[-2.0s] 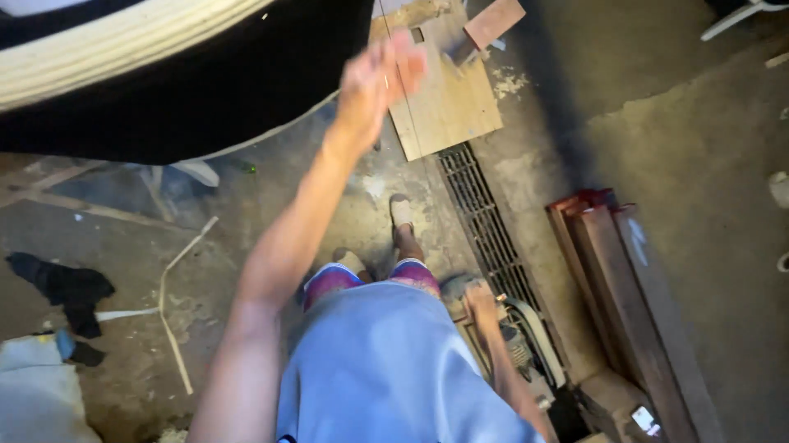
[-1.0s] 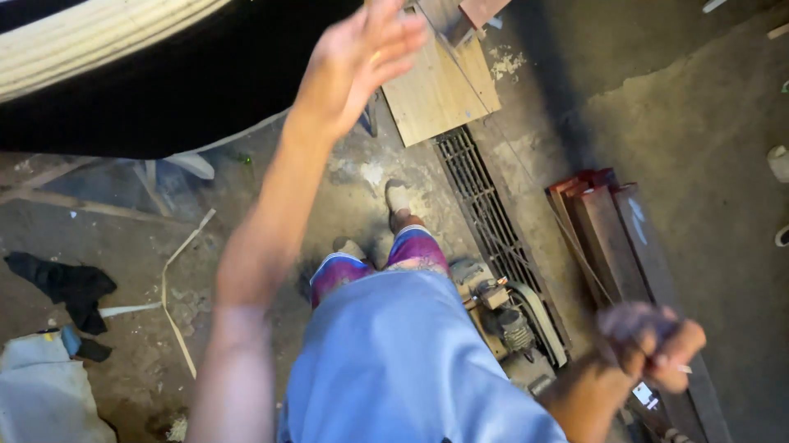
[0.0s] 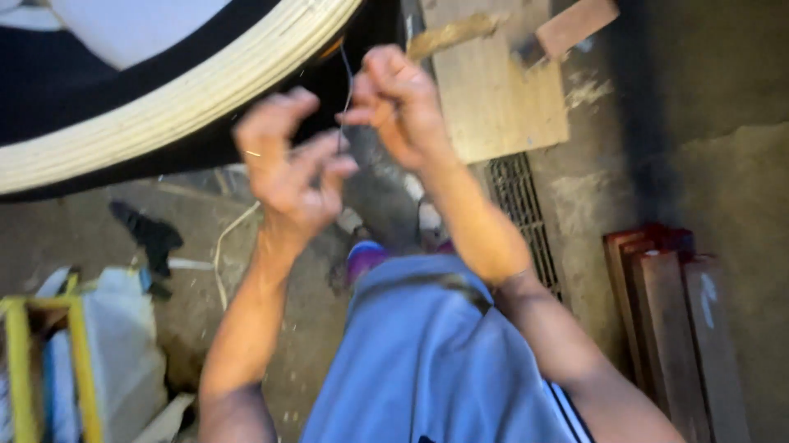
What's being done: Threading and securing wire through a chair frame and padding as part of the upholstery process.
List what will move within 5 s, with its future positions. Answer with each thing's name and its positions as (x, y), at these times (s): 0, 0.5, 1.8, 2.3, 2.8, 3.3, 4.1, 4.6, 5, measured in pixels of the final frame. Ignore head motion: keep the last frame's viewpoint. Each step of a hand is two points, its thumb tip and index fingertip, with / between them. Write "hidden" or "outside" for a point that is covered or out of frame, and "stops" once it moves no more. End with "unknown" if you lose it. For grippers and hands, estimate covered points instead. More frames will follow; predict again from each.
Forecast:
curved metal needle: (349, 94) (394, 82) (348, 47) (336, 65) (344, 63) (351, 34) (497, 368) outside (497, 325)
long dark thread: (344, 59) (363, 91) (353, 71) (343, 60) (328, 66) (300, 122) (427, 131) (437, 395) (455, 227)
left hand: (346, 159)/(345, 139) (338, 66)/(327, 69) (329, 60)/(323, 70) (323, 60)/(320, 69) (308, 90)/(297, 73) (278, 160)/(282, 157) (392, 243)/(399, 267) (311, 257)/(330, 258) (299, 113)/(336, 107)
right hand: (376, 69)/(376, 77) (405, 87)/(407, 83) (364, 39)/(371, 68) (354, 45)/(395, 77) (362, 57)/(372, 47) (332, 62)/(338, 58) (533, 324)/(535, 328) outside (601, 416)/(606, 416)

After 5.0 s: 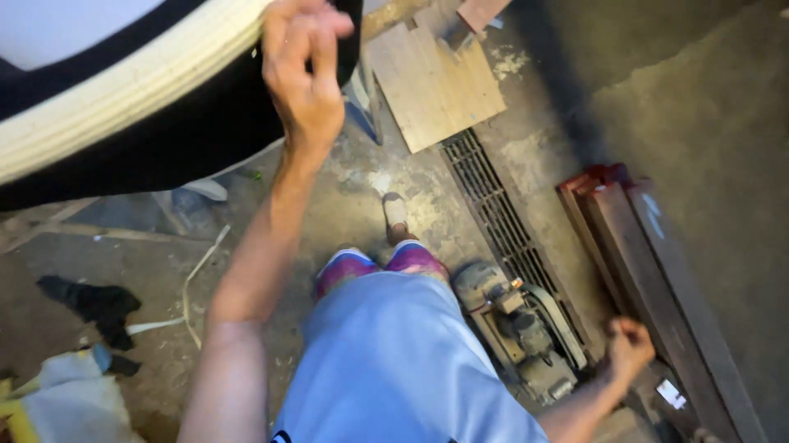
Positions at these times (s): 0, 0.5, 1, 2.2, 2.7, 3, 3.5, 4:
curved metal needle: (544, 203) (399, 30) outside hidden hidden hidden outside outside
long dark thread: (456, 166) (317, 0) outside outside (323, 6) outside outside (347, 76)
left hand: (327, 27)/(353, 27) (321, 22)/(331, 48) (324, 12)/(328, 32) (337, 26)/(340, 47) (330, 30)/(336, 53) (333, 31)/(339, 55) (342, 49)/(346, 65) (354, 130)/(365, 137)
right hand: (616, 319)/(620, 317) (407, 32)/(412, 35) outside outside/(337, 16) outside/(374, 27) unknown

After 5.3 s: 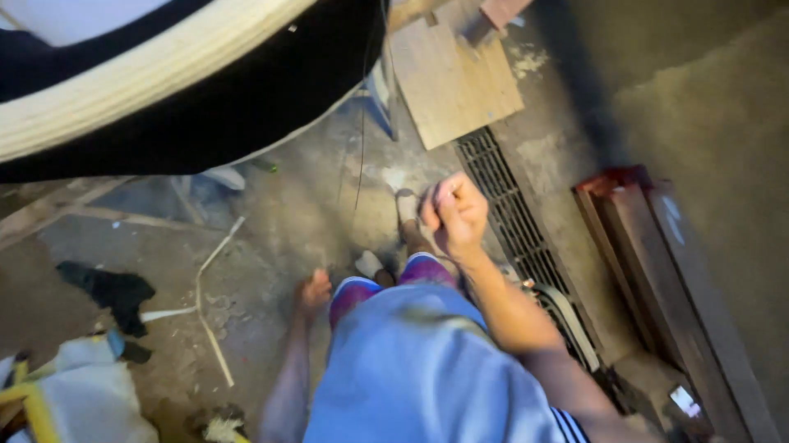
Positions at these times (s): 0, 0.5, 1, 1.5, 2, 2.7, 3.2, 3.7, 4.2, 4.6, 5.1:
long dark thread: (362, 135) (363, 6) (390, 192) (420, 151) (328, 13) hidden hidden outside stops
left hand: (327, 271)/(317, 280) (360, 36)/(384, 33) (363, 315)/(375, 325) outside outside/(367, 31) (128, 100)/(108, 88) (137, 80)/(131, 66) (47, 46)/(40, 34) (81, 39)/(68, 30) outside outside
right hand: (448, 191)/(440, 206) (493, 311)/(496, 309) (395, 83)/(415, 60) (475, 274)/(483, 275) (458, 36)/(455, 32) outside outside outside outside outside outside

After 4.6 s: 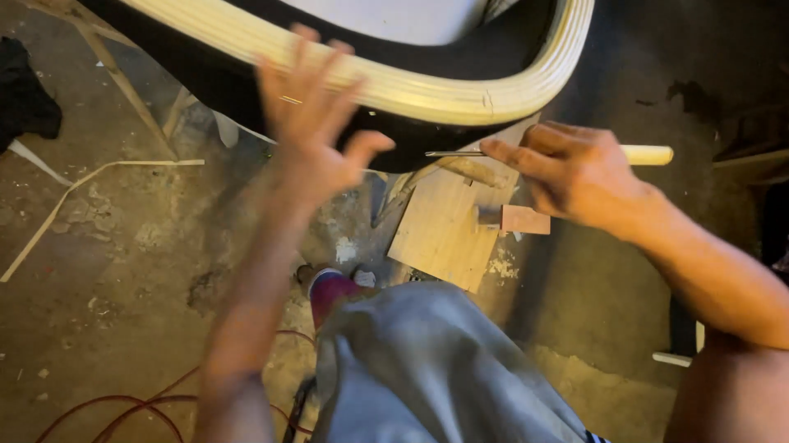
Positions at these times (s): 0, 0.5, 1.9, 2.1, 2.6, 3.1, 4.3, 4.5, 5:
wooden-handled awl: (567, 154) (574, 133) (621, 86) (606, 24) (499, 52) hidden (422, 17) stops
left hand: (395, 132)/(365, 75) (447, 142)/(426, 90) (456, 134)/(431, 93) (446, 139)/(430, 94) (444, 132)/(432, 84) (418, 131)/(420, 131) (436, 133)/(428, 125) (426, 131)/(423, 119) (420, 125)/(426, 124)
right hand: (536, 148)/(488, 137) (526, 136)/(492, 123) (527, 131)/(501, 104) (527, 93)/(523, 84) (482, 49)/(472, 68) unknown

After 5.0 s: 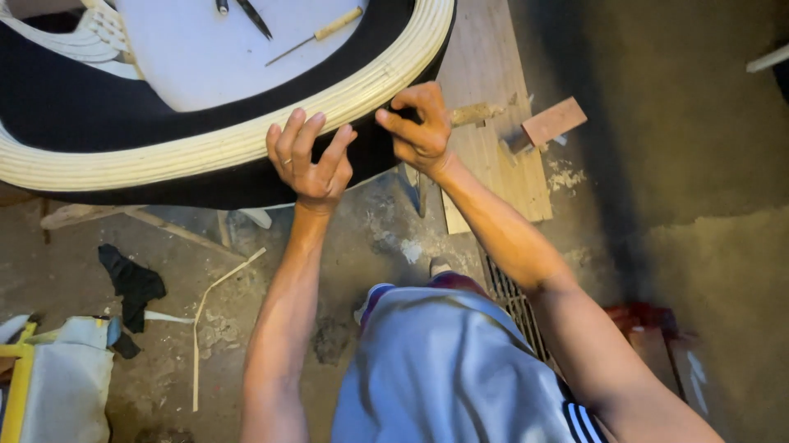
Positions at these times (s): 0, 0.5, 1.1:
left hand: (348, 132)/(351, 129) (346, 140)/(350, 141) (373, 130)/(358, 133)
right hand: (390, 114)/(378, 115) (391, 125)/(378, 127) (383, 120)/(386, 130)

